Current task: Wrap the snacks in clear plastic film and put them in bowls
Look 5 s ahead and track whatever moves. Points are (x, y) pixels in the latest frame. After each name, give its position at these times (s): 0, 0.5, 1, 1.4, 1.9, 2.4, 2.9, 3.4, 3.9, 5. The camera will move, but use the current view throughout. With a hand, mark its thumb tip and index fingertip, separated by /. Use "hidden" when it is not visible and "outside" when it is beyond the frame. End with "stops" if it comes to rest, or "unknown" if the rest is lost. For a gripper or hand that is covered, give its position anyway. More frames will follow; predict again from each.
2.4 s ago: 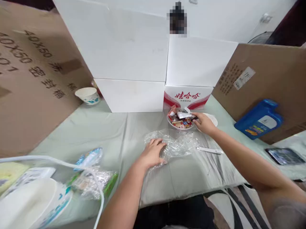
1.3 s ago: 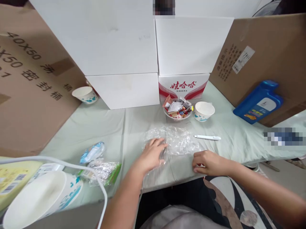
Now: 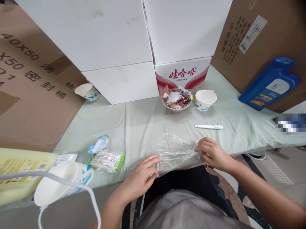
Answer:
left hand: (153, 176)/(157, 181) (181, 159)/(180, 144) (185, 166)/(177, 140) (186, 167)/(185, 146) unknown
right hand: (205, 153)/(195, 153) (200, 145)/(195, 145) (176, 144)/(181, 141) (190, 127)/(191, 125) (185, 141)/(193, 140) (198, 127)/(201, 123) (189, 129)/(192, 129) (197, 124)/(200, 122) (189, 150)/(184, 134) (203, 147)/(199, 146)

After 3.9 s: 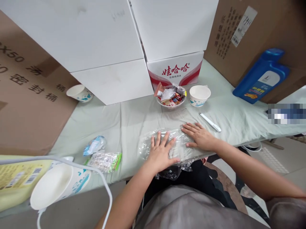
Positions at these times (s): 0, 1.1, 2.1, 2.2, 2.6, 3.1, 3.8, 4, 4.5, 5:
clear plastic film sheet: (170, 149) (171, 148) (170, 135) (170, 135) (168, 132) (166, 134) (169, 135) (169, 134) (172, 140) (171, 140)
left hand: (178, 159)/(175, 138) (148, 167)/(152, 170) (144, 138)/(142, 143) (144, 138)/(142, 142) (145, 132)/(140, 135) (131, 135)/(133, 133) (171, 144)/(169, 130) (156, 146)/(147, 132) (146, 157)/(149, 155) (143, 151)/(145, 150)
right hand: (185, 146)/(180, 130) (198, 142)/(195, 141) (193, 124)/(195, 125) (193, 123)/(195, 124) (191, 123)/(195, 123) (190, 123)/(194, 124) (177, 137)/(176, 124) (185, 140)/(187, 125) (200, 150)/(198, 145) (203, 149)/(198, 149)

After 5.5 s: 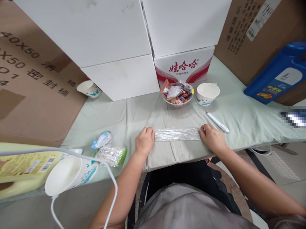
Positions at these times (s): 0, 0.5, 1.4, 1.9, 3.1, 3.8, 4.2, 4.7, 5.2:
clear plastic film sheet: (176, 134) (182, 138) (180, 144) (183, 139) (182, 138) (179, 137) (179, 133) stops
left hand: (152, 132)/(152, 131) (165, 136)/(165, 129) (178, 155)/(188, 153) (178, 156)/(189, 153) (181, 153)/(184, 153) (180, 150)/(180, 138) (179, 149)/(180, 139) (177, 141)/(179, 134) (177, 142)/(180, 135)
right hand: (200, 130)/(202, 129) (206, 142)/(206, 144) (178, 130)/(179, 131) (180, 131)/(181, 132) (182, 146)/(182, 135) (181, 131)/(181, 132) (181, 127)/(183, 128) (182, 127)/(184, 127) (184, 136)/(178, 132)

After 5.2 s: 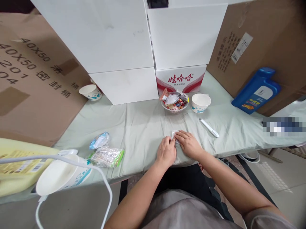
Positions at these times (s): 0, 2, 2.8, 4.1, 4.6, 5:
clear plastic film sheet: (175, 135) (201, 100) stops
clear plastic film sheet: (107, 157) (143, 144) (171, 144) (164, 142) (166, 146) (166, 145)
green-edged snack pack: (108, 158) (144, 143) (171, 143) stops
white utility knife: (209, 128) (209, 128) (208, 129) (201, 132) stops
left hand: (173, 145)/(175, 139) (144, 149)/(144, 138) (160, 149)/(164, 144) (152, 146)/(151, 146) (160, 150)/(162, 140) (156, 147)/(158, 146)
right hand: (179, 139)/(174, 135) (201, 170)/(192, 164) (208, 135)/(208, 129) (204, 135)/(204, 130) (179, 145)/(177, 134) (187, 145)/(182, 144)

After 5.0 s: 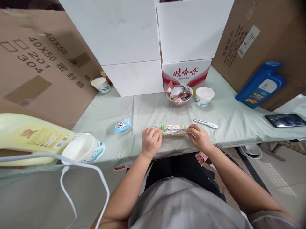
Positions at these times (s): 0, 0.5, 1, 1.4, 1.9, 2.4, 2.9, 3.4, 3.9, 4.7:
clear plastic film sheet: (205, 93) (205, 93) (205, 93) (205, 93) (205, 93) (205, 93) (205, 93) (203, 87) (205, 93) (205, 93)
clear plastic film sheet: (170, 130) (172, 139) (169, 139) (172, 138) (164, 135) (160, 136) (160, 135) (160, 134) (162, 135) (167, 138)
green-edged snack pack: (174, 130) (173, 132) (171, 131) (184, 125) (184, 80) (184, 81) (181, 86) (185, 87) stops
left hand: (160, 133)/(163, 132) (163, 153)/(165, 152) (169, 143)/(165, 124) (169, 142)/(165, 126) (169, 143)/(167, 131) (169, 144)/(167, 131) (169, 143)/(167, 131) (169, 142)/(167, 132) (169, 143)/(174, 130) (145, 132)/(146, 131)
right hand: (189, 132)/(185, 132) (202, 143)/(195, 145) (174, 139)/(172, 126) (186, 129)/(184, 120) (184, 85)/(185, 77) (186, 86)/(187, 78) (182, 94)/(175, 91) (210, 85)/(208, 85) (192, 102)/(189, 99) (188, 144)/(189, 130)

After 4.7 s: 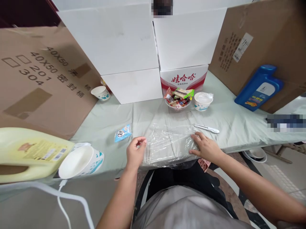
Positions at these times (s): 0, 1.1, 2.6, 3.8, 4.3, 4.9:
clear plastic film sheet: (168, 145) (173, 152) (173, 145) stops
left hand: (146, 140)/(146, 138) (145, 167)/(151, 165) (153, 145)/(152, 145) (150, 144)/(150, 143) (150, 146)/(152, 146) (154, 138)/(156, 141)
right hand: (190, 151)/(190, 136) (193, 158)/(188, 155) (185, 130)/(183, 128) (194, 129)/(193, 125) (192, 131)/(190, 130) (190, 134)/(188, 135)

